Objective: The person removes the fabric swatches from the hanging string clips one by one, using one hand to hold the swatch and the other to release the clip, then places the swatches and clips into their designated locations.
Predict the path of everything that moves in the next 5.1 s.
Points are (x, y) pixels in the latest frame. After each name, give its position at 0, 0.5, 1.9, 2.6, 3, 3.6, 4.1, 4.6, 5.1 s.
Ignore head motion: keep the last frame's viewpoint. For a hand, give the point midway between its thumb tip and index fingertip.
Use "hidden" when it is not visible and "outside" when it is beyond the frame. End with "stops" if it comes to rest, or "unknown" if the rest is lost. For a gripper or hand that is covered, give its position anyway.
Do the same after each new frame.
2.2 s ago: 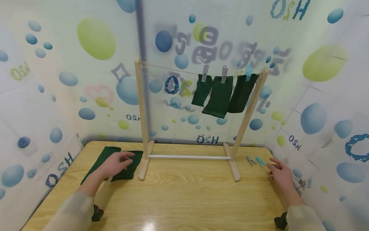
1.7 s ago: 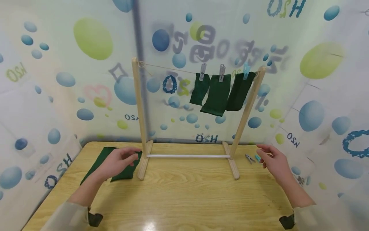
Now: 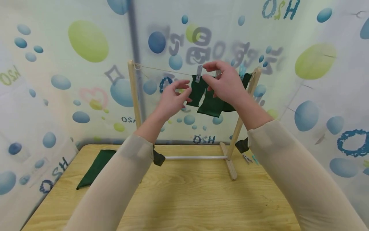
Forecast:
small green fabric swatch: (197, 91) (198, 92) (195, 97) (193, 98) (183, 116) (167, 142) (160, 156) (159, 164) (158, 170)
gray clothespin: (199, 74) (199, 73) (199, 79) (213, 71) (226, 98) (245, 143) (254, 160) (246, 167) (243, 165)
left hand: (188, 85) (193, 83) (191, 88) (187, 91) (180, 102) (163, 130) (155, 145) (154, 156) (154, 162)
right hand: (200, 72) (198, 68) (197, 78) (213, 70) (229, 96) (249, 141) (254, 159) (248, 168) (244, 169)

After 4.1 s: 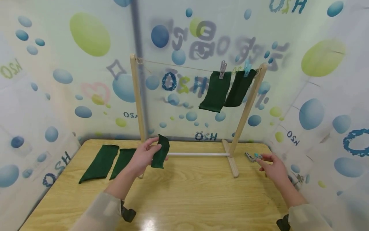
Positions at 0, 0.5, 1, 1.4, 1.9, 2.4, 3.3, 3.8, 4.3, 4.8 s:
small green fabric swatch: (161, 151) (160, 160) (160, 166) (157, 173) (157, 175) (156, 175) (154, 178) (155, 177) stops
gray clothespin: (256, 158) (248, 165) (245, 163) stops
left hand: (156, 141) (156, 152) (156, 158) (154, 165) (154, 167) (155, 173) (152, 176) (154, 178) stops
right hand: (256, 156) (250, 166) (246, 166) stops

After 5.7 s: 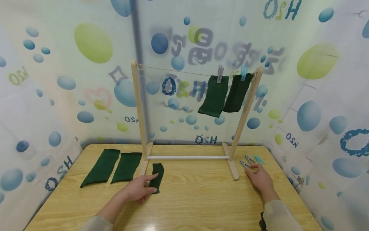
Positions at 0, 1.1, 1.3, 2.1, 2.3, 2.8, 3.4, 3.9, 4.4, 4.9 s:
left hand: (155, 182) (153, 180) (154, 179) (174, 151) (181, 138) (198, 107) (209, 85) (211, 84) (209, 87) (209, 87)
right hand: (247, 168) (248, 168) (249, 165) (243, 130) (238, 118) (231, 90) (221, 72) (216, 74) (218, 72) (217, 76)

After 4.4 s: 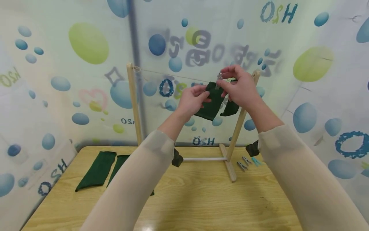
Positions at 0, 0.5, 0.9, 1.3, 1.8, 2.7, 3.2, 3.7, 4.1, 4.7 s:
wide green fabric swatch: (212, 101) (212, 102) (212, 102) (212, 104) (201, 122) (187, 153) (182, 168) (178, 178) (180, 181) (175, 183)
gray clothespin: (220, 78) (220, 78) (222, 81) (224, 77) (235, 97) (254, 153) (263, 173) (260, 173) stops
left hand: (207, 89) (207, 89) (206, 88) (205, 89) (196, 105) (184, 138) (179, 153) (173, 165) (174, 168) (166, 169)
right hand: (216, 75) (215, 78) (221, 78) (226, 74) (237, 96) (255, 152) (264, 171) (260, 176) stops

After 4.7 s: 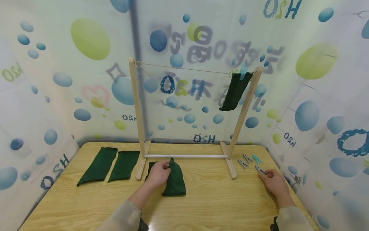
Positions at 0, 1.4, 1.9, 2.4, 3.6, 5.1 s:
wide green fabric swatch: (175, 179) (177, 183) (176, 186) stops
left hand: (167, 165) (173, 193) (173, 184) (174, 175) (173, 173) (170, 169)

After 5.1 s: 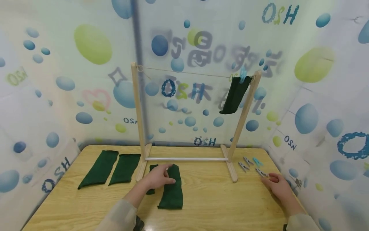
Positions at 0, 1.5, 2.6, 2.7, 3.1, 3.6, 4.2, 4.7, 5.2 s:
dark green fabric swatch: (236, 96) (236, 96) (235, 96) (235, 96) (233, 97) (231, 92) (235, 107) (228, 116) (212, 139)
light blue clothespin: (243, 76) (243, 76) (243, 76) (243, 74) (241, 75) (244, 77) (251, 73) (258, 83) (262, 112)
left hand: (171, 172) (210, 114) (228, 88) (229, 87) (226, 91) (227, 90) (228, 90) (220, 99) (203, 123)
right hand: (264, 175) (259, 100) (242, 70) (240, 69) (238, 69) (243, 72) (253, 68) (261, 79) (265, 109)

